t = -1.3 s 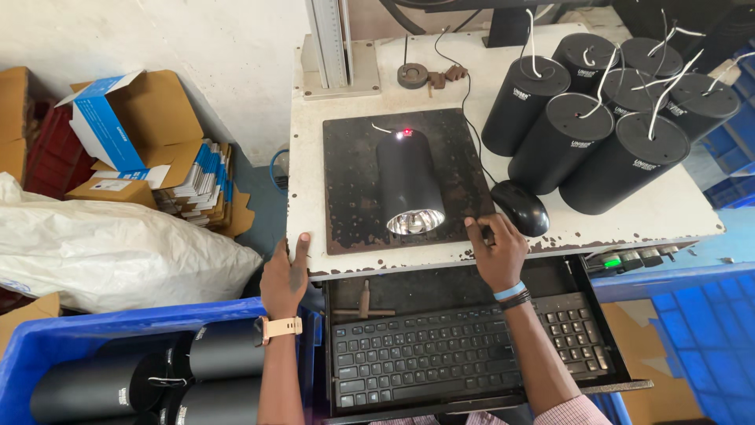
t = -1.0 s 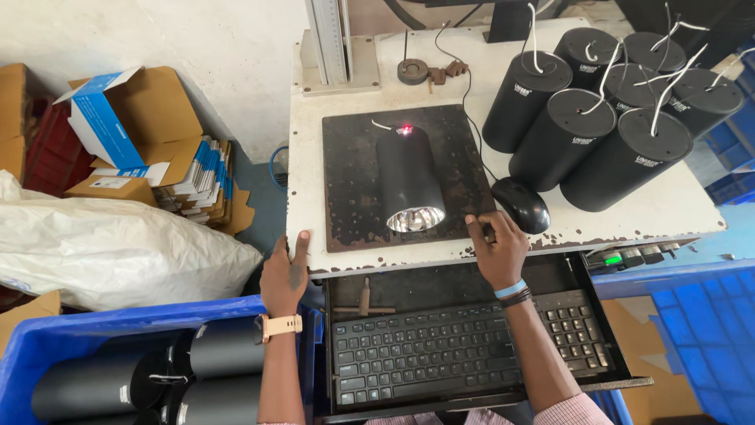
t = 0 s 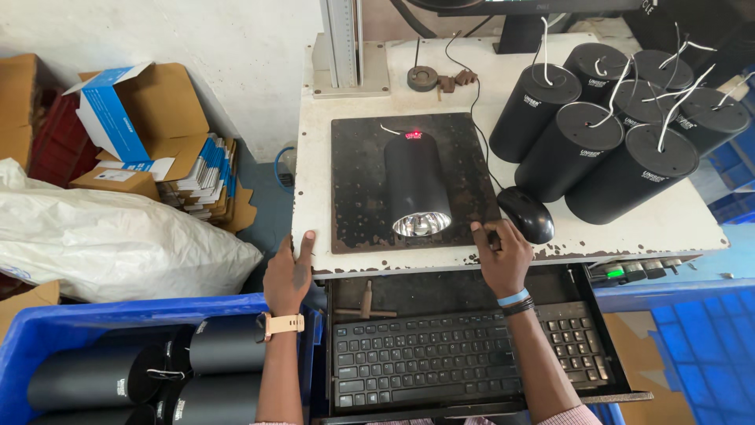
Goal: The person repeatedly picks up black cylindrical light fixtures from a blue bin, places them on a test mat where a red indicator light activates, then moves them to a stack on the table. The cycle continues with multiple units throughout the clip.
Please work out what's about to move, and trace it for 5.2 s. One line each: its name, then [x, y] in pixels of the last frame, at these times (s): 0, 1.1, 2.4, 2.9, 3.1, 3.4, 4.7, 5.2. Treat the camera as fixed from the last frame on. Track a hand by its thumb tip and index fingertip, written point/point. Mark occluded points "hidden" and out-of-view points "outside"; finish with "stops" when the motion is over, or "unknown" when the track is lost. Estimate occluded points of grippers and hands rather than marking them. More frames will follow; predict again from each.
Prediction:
black cylindrical light fixture: [416, 184] [463, 195] [696, 185] stops
black cylindrical light fixture: hidden outside outside outside outside outside [413, 184] [413, 184]
left hand: [311, 233]/[298, 235] [311, 239]/[297, 253] unknown
right hand: [474, 225]/[485, 232] [448, 216]/[513, 151] outside [725, 423]/[694, 424] outside outside [431, 229]/[447, 189] [432, 228]/[449, 189]

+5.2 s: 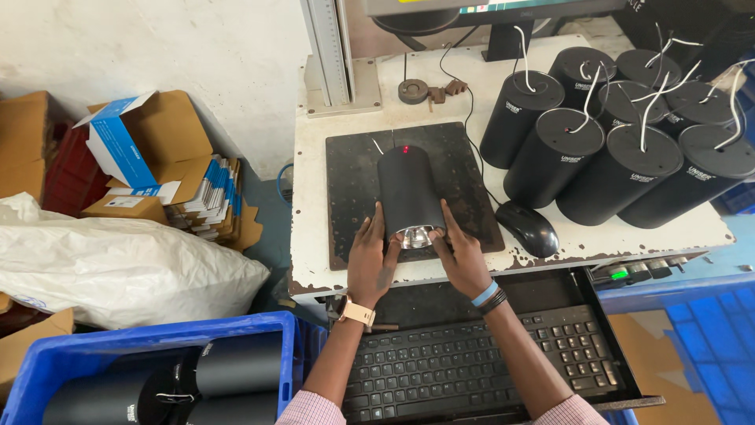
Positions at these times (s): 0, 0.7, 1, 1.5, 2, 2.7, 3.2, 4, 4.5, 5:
left hand: [397, 235]/[375, 203] [395, 237]/[373, 205] [396, 238]/[374, 205] [378, 259]/[327, 218] [307, 253]/[297, 253] stops
right hand: [431, 237]/[445, 199] [430, 238]/[444, 198] [430, 239]/[445, 200] [474, 286]/[472, 273] [494, 373]/[503, 366] [459, 223]/[463, 225] [460, 227]/[465, 231] stops

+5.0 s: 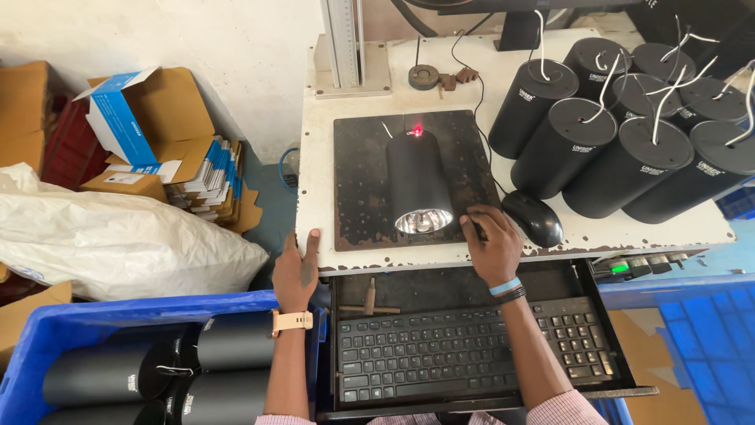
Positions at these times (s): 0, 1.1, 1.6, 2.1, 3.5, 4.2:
right hand: [464, 216]/[470, 221] [462, 217]/[468, 220] [463, 217]/[468, 220] [463, 217]/[469, 220] [463, 218]/[468, 221] [403, 182]/[454, 156]

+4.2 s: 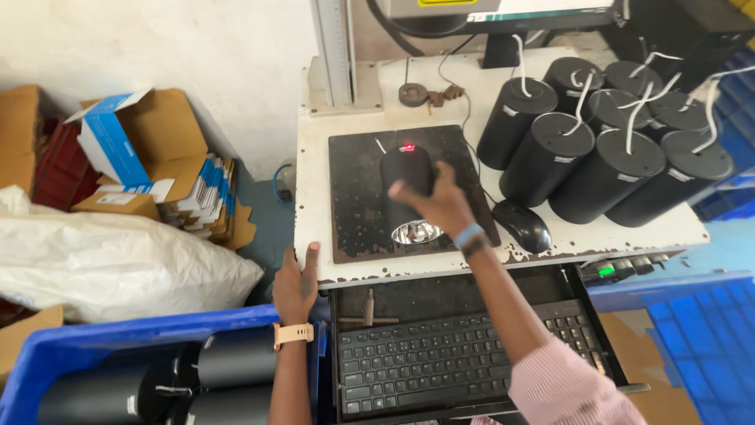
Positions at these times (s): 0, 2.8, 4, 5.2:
black cylindrical light fixture: [410, 192] [679, 91] stops
black cylindrical light fixture: hidden outside [405, 196] [405, 195]
left hand: [312, 247]/[299, 249] [397, 229]/[370, 212] [393, 232]/[371, 202] [392, 233]/[370, 204]
right hand: [397, 194]/[444, 168] outside [415, 224]/[436, 187] [428, 235]/[440, 199]

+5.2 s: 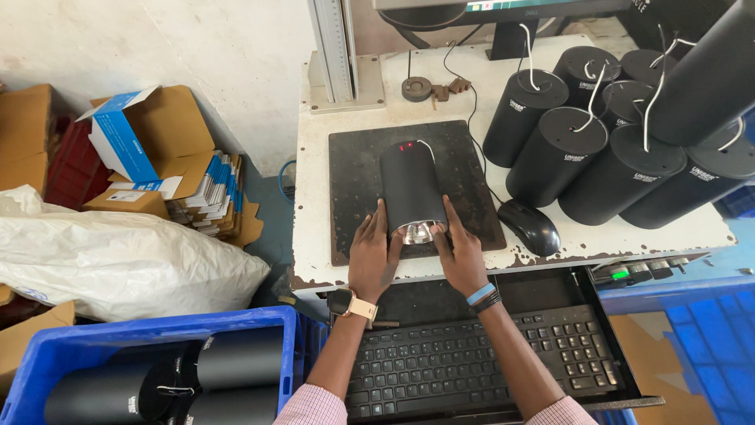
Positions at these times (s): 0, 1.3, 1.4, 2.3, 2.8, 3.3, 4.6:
left hand: [398, 229]/[377, 200] [398, 229]/[378, 200] [398, 229]/[378, 200] [398, 232]/[377, 202] [402, 233]/[376, 198] [401, 235]/[376, 200] [327, 251]/[289, 240]
right hand: [434, 231]/[448, 195] [434, 232]/[448, 197] [435, 231]/[449, 197] [434, 233]/[447, 198] [430, 238]/[447, 202] [500, 379]/[508, 362] [465, 228]/[481, 250]

